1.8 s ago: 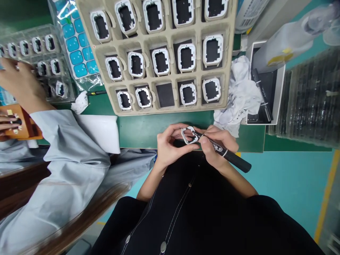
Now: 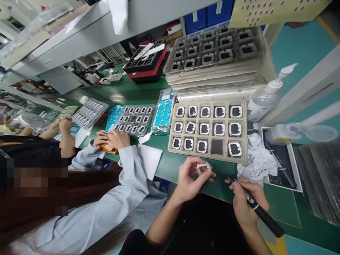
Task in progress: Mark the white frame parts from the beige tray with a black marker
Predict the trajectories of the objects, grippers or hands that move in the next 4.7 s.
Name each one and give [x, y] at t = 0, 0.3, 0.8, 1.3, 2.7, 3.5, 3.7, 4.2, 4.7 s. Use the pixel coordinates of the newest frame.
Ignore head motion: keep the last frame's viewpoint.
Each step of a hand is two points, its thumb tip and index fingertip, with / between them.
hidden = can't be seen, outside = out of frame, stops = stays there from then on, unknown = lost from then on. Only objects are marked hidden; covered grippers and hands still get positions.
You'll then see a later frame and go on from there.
black marker: [258, 208] [253, 206] [244, 203] [243, 202] [242, 208] [252, 208] [253, 208] [253, 205] [251, 205]
white frame part: [204, 169] [212, 175] [215, 179] [215, 180] [215, 181] [215, 179] [212, 178] stops
left hand: [213, 172]/[204, 165] [222, 187]/[213, 170] [221, 187]/[217, 173] [221, 187]/[217, 173] [219, 187]/[217, 176] [226, 191]/[215, 172] [222, 192]/[211, 173] stops
right hand: [233, 182]/[237, 187] [228, 184]/[233, 186] [221, 182]/[222, 181] [220, 180]/[221, 182] [221, 182]/[221, 186] [226, 187]/[229, 187] [227, 190]/[232, 188] [229, 187]/[232, 185] [227, 186]/[230, 185]

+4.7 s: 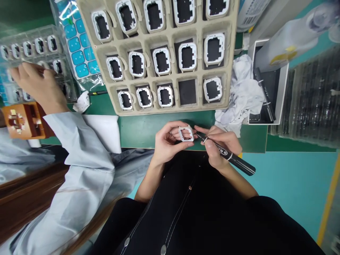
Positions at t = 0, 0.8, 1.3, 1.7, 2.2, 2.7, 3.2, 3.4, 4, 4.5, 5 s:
black marker: [230, 157] [230, 153] [232, 153] [231, 154] [230, 158] [240, 161] [239, 158] [239, 159] [241, 160] [224, 153] [222, 151]
white frame part: [186, 133] [186, 130] [185, 130] [189, 131] [189, 131] [187, 131] [187, 117] [187, 112] [188, 94] stops
white frame part: [212, 89] [212, 89] [212, 89] [212, 89] [212, 89] [212, 89] [212, 89] [215, 91] [188, 129] [194, 129] [194, 129]
left hand: [197, 148]/[186, 127] [197, 143]/[187, 122] [198, 144]/[186, 121] [201, 146]/[189, 123] [200, 143]/[190, 125] [198, 138]/[188, 119] [207, 96]/[211, 79] [211, 94]/[212, 83] [199, 143]/[190, 120] [199, 134]/[196, 122] [197, 133]/[196, 123]
right hand: [204, 141]/[207, 139] [207, 135]/[210, 134] [212, 133]/[215, 134] [207, 137]/[211, 136] [205, 142]/[210, 138] [221, 140]/[224, 138] [219, 139]/[222, 139] [219, 138]/[221, 139] [221, 139]/[225, 139] [202, 135]/[202, 136] [201, 133]/[201, 134]

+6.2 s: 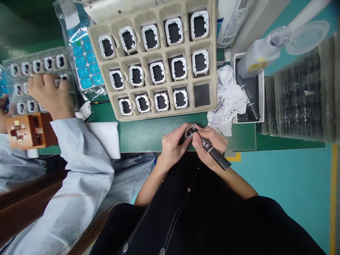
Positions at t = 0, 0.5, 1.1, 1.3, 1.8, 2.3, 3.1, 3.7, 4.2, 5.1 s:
black marker: [212, 151] [214, 149] [220, 150] [220, 151] [220, 151] [226, 155] [232, 156] [230, 155] [221, 150] [217, 147]
white frame part: [190, 132] [190, 132] [189, 132] [190, 132] [191, 132] [191, 131] [203, 95] stops
white frame part: [117, 80] [117, 80] [117, 80] [117, 80] [117, 80] [117, 80] [117, 80] [111, 81] [188, 130] [190, 132]
left hand: [191, 134]/[193, 126] [192, 135]/[193, 127] [200, 142]/[191, 124] [200, 142]/[191, 124] [197, 137]/[192, 125] [200, 141]/[191, 124] [149, 88]/[142, 70] [120, 84]/[107, 80] [197, 138]/[188, 124] [192, 136]/[192, 125]
right hand: [193, 133]/[193, 136] [195, 132]/[195, 135] [197, 135]/[199, 135] [197, 136]/[200, 135] [197, 136]/[201, 135] [206, 140]/[210, 138] [213, 136]/[217, 138] [210, 137]/[214, 139] [201, 136]/[204, 138] [196, 131]/[198, 136]

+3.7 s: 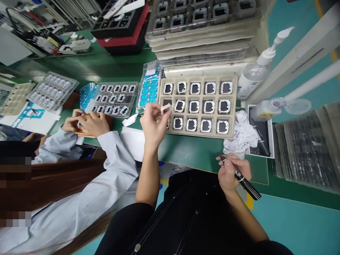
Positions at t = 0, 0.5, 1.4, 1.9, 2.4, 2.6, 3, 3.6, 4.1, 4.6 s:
black marker: [242, 180] [234, 173] [231, 170] [228, 173] [228, 174] [229, 173] [231, 174] [233, 174] [233, 175] [239, 176]
white frame part: [166, 108] [205, 152] [206, 154] [206, 155] [206, 155] [206, 155] [205, 154] [206, 154] [206, 154] [186, 135]
left hand: [172, 110]/[163, 107] [212, 159]/[206, 146] [208, 157]/[209, 149] [206, 157]/[209, 150] [207, 157]/[209, 151] [207, 157]/[209, 152] [211, 159]/[208, 148] [212, 161]/[209, 148] [209, 157]/[209, 149] [193, 145]/[187, 126]
right hand: [225, 160]/[228, 163] [217, 158]/[220, 160] [213, 153]/[214, 157] [211, 155]/[211, 157] [212, 156]/[211, 158] [212, 155]/[212, 158] [213, 156]/[214, 160] [215, 157]/[218, 157] [216, 158]/[220, 159] [224, 157]/[227, 161]

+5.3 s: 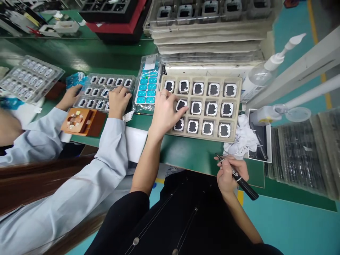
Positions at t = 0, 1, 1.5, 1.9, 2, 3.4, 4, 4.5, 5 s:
black marker: [240, 180] [232, 176] [230, 175] [229, 175] [227, 178] [233, 179] [242, 181] [240, 181] [240, 181]
white frame part: [182, 106] [207, 156] [207, 156] [207, 157] [207, 157] [207, 156] [203, 155] [182, 106] [182, 107]
left hand: [184, 107]/[179, 101] [213, 163]/[209, 151] [212, 161]/[209, 152] [209, 160]/[210, 152] [208, 159]/[209, 154] [215, 165]/[208, 151] [209, 165]/[202, 147] [185, 110]/[183, 97] [197, 115]/[194, 116]
right hand: [223, 159]/[225, 163] [214, 159]/[216, 161] [212, 158]/[213, 159] [212, 157]/[213, 159] [211, 158]/[211, 160] [214, 160]/[215, 162] [226, 162]/[228, 164] [223, 161]/[225, 164] [223, 162]/[225, 164]

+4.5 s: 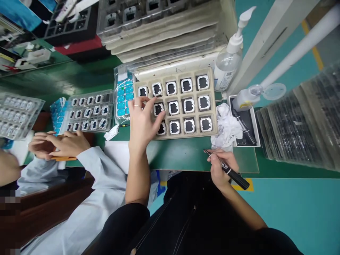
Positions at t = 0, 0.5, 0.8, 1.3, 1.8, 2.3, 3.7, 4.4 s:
black marker: [230, 171] [230, 172] [231, 174] [224, 172] [226, 171] [220, 168] [220, 174] [220, 174]
white frame part: [174, 108] [174, 108] [181, 146] [193, 157] [190, 149] [196, 150] [198, 154] [198, 154]
left hand: [164, 111]/[160, 99] [176, 114]/[172, 117] [188, 147]/[177, 142] [202, 158]/[195, 148] [200, 154]/[191, 141] [202, 158]/[196, 142] [200, 158]/[199, 150] [200, 158]/[199, 150]
right hand: [211, 155]/[214, 157] [211, 156]/[214, 158] [213, 156]/[216, 157] [205, 158]/[209, 158] [208, 156]/[212, 156] [201, 155]/[202, 156] stops

